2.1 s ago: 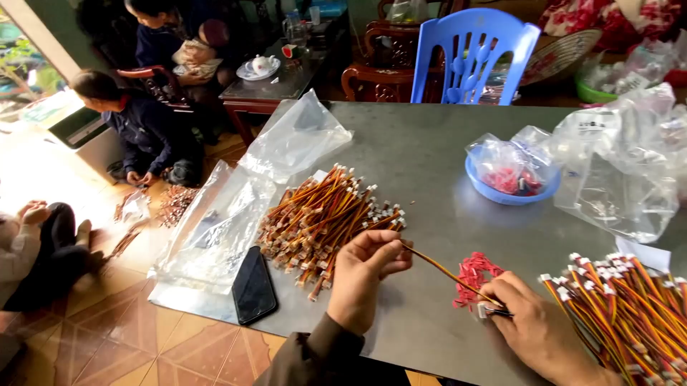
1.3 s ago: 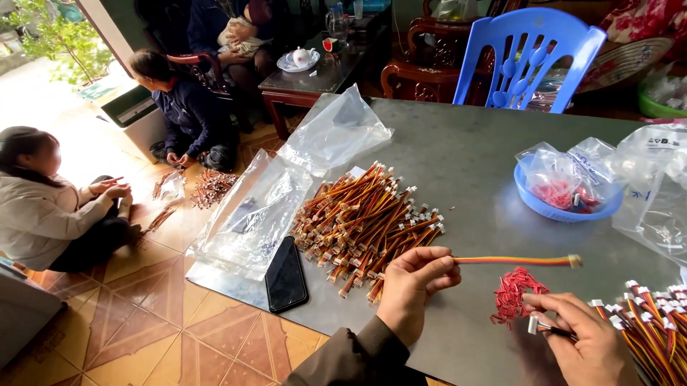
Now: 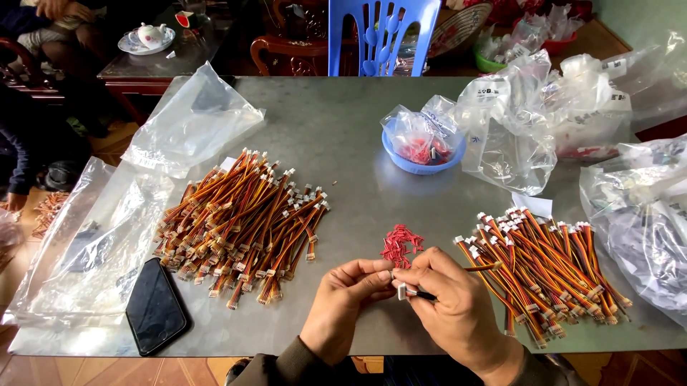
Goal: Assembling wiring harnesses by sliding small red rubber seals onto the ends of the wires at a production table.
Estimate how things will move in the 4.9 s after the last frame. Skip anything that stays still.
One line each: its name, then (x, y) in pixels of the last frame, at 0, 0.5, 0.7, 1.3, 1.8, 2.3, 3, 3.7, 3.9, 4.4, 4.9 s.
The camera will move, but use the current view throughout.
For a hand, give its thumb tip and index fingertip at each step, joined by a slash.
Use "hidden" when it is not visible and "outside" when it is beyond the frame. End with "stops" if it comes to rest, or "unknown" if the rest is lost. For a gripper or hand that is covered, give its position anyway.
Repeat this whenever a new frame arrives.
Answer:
white connector tool with black wires: (411, 292) (410, 282) (405, 277) (418, 280) (412, 276) (407, 279) (404, 282) (478, 265) (448, 275) (426, 256) (436, 250)
orange and red wire harness: (456, 270) (437, 267) (433, 270) (430, 282) (428, 313) (425, 320) (424, 323) (493, 289) hidden hidden hidden
orange and red wire harness: hidden hidden hidden hidden hidden hidden hidden hidden hidden (300, 167) (376, 248)
left hand: (390, 275)/(392, 267) (383, 270)/(387, 265) (386, 273)/(389, 266) (377, 267)/(383, 262) (376, 261)/(379, 286) (377, 263)/(381, 289) (378, 262)/(383, 281) (319, 207)/(320, 201) (329, 193)/(325, 193) (308, 170)/(308, 166) (355, 262)/(350, 252)
right hand: (404, 281)/(394, 274) (386, 299)/(391, 271) (407, 275)/(422, 294) (410, 278)/(405, 273) (394, 288)/(401, 300) (388, 293)/(383, 293) (389, 289)/(385, 296) (478, 267)/(469, 256) (451, 278)/(437, 271) (436, 256)/(423, 255) (445, 253)/(432, 247)

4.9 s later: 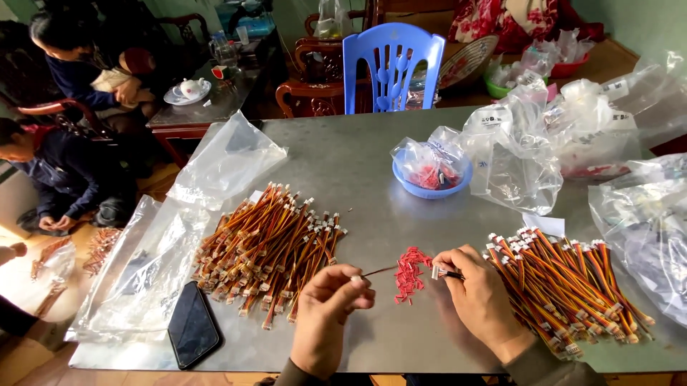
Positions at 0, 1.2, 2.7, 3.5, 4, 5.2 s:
white connector tool with black wires: (442, 272) (412, 315) (411, 307) (430, 293) (453, 298) (430, 307)
orange and red wire harness: (381, 270) (442, 277) (425, 277) (416, 299) hidden hidden
left hand: (362, 284)/(358, 274) (387, 298)/(392, 290) (388, 300)/(391, 293) (388, 302)/(388, 298) (327, 230)/(326, 226) (362, 281)/(362, 271)
right hand: (451, 275)/(438, 270) (412, 300)/(396, 290) (400, 327)/(387, 299) (424, 300)/(440, 303) (451, 301)/(439, 296) (424, 301)/(411, 290)

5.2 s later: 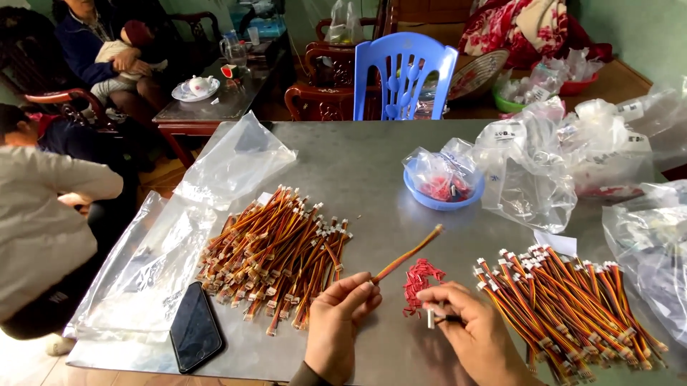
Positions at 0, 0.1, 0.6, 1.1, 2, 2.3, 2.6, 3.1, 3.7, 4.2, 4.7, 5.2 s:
white connector tool with black wires: (438, 318) (433, 330) (425, 329) (422, 333) (434, 317) (503, 286) (457, 319) (452, 301) (444, 304) (432, 333) (429, 326) (422, 312)
orange and red wire harness: (408, 255) (419, 264) (466, 302) (454, 307) (442, 314) (512, 318) hidden hidden hidden hidden hidden hidden
orange and red wire harness: hidden hidden hidden hidden hidden hidden hidden (339, 250) (417, 273) (457, 301) (451, 307) (449, 304)
left hand: (368, 287)/(368, 278) (374, 290)/(377, 280) (403, 307)/(407, 301) (404, 311)/(406, 303) (403, 312)/(402, 306) (362, 285)/(363, 269) (348, 234)/(338, 229) (326, 209)/(331, 202) (368, 287)/(365, 279) (395, 302)/(397, 294) (405, 309)/(407, 302) (410, 313)/(411, 306)
right hand: (432, 311)/(418, 300) (422, 315)/(409, 307) (430, 311)/(411, 303) (415, 321)/(402, 305) (421, 334)/(424, 294) (492, 294)/(497, 277) (459, 324)/(456, 321) (444, 304)/(438, 304) (447, 299)/(430, 294) (424, 311)/(413, 298) (419, 319)/(407, 306) (426, 313)/(441, 330)

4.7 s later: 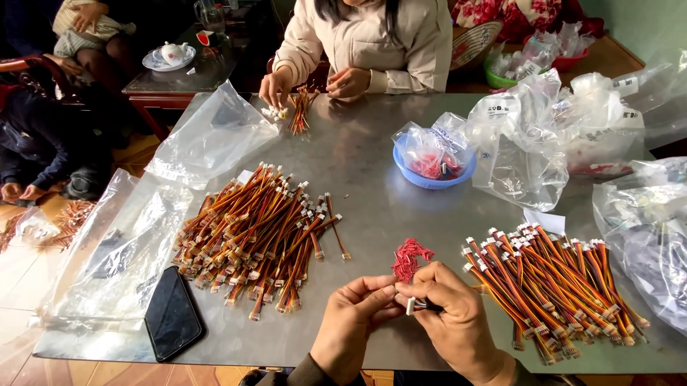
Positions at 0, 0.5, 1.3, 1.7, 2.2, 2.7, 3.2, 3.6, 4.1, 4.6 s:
white connector tool with black wires: (418, 306) (410, 291) (458, 274) (428, 287) (425, 290) (418, 303) (426, 311) (424, 300) (422, 304) (413, 292)
orange and red wire harness: hidden hidden hidden (319, 226) (367, 251) (400, 246) (417, 257) (446, 265) (445, 287) (441, 291)
left hand: (393, 289)/(395, 281) (398, 293)/(400, 285) (330, 229)/(322, 217) (314, 204)/(316, 198) (318, 242)/(315, 228) (348, 258)/(342, 252) (369, 272)/(370, 263) (391, 283)/(393, 274) (397, 287)/(396, 282) (399, 289)/(400, 287)
right hand: (407, 299)/(396, 287) (414, 292)/(429, 309) (454, 279)/(454, 278) (415, 292)/(414, 290) (426, 292)/(418, 292) (421, 304)/(416, 291) (413, 300)/(396, 288) (421, 286)/(405, 275) (408, 296)/(400, 285) (417, 289)/(434, 306)

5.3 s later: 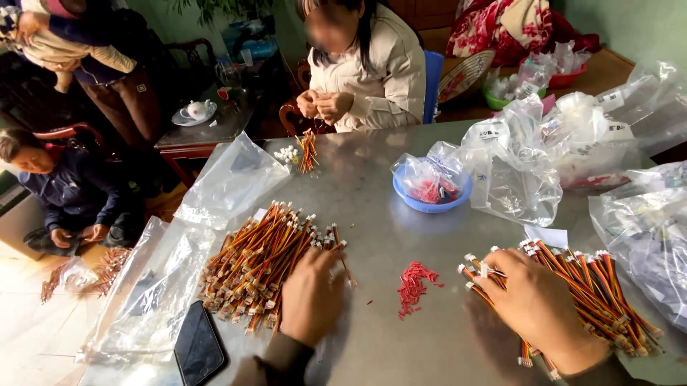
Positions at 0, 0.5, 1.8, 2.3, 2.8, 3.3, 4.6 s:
white connector tool with black wires: (487, 270) (444, 317) (427, 330) (424, 323) (418, 316) (411, 312) (428, 317)
orange and red wire harness: hidden hidden (426, 304) (446, 311) (448, 309) (448, 310) hidden
left hand: (342, 274)/(343, 256) (335, 228)/(334, 232) (391, 307)/(395, 302) (403, 315)/(405, 308) (399, 312)/(399, 306) (403, 316)/(401, 311) (290, 221)/(297, 207)
right hand: (477, 277)/(490, 275) (439, 319)/(432, 319) (415, 313)/(408, 303) (415, 322)/(405, 313) (420, 312)/(428, 326) (411, 319)/(423, 324) (417, 323)/(416, 321)

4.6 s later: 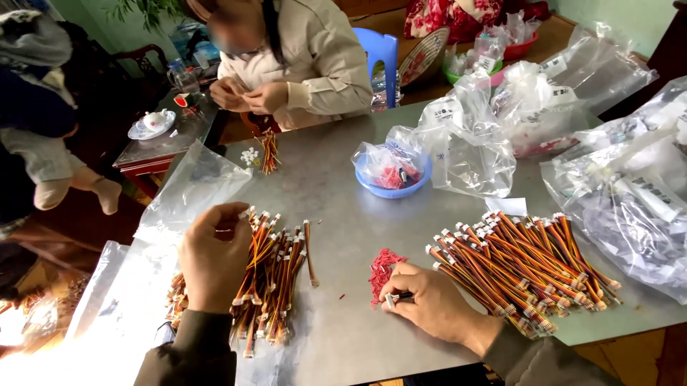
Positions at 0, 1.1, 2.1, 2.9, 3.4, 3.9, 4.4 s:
white connector tool with black wires: (395, 299) (395, 289) (385, 316) (381, 315) (380, 301) (413, 267) (384, 298)
orange and red wire harness: (253, 252) (249, 269) (387, 271) (407, 288) (411, 287) hidden hidden
left hand: (241, 224)/(248, 209) (239, 247)/(239, 236) (354, 295)/(357, 287) (364, 301)/(365, 292) (371, 302)/(369, 287) (334, 295)/(342, 277) (301, 273)/(308, 276)
right hand: (386, 307)/(384, 305) (402, 284)/(386, 288) (375, 294)/(363, 287) (380, 309)/(356, 297) (383, 298)/(398, 311) (419, 274)/(434, 276) (387, 298)/(370, 296)

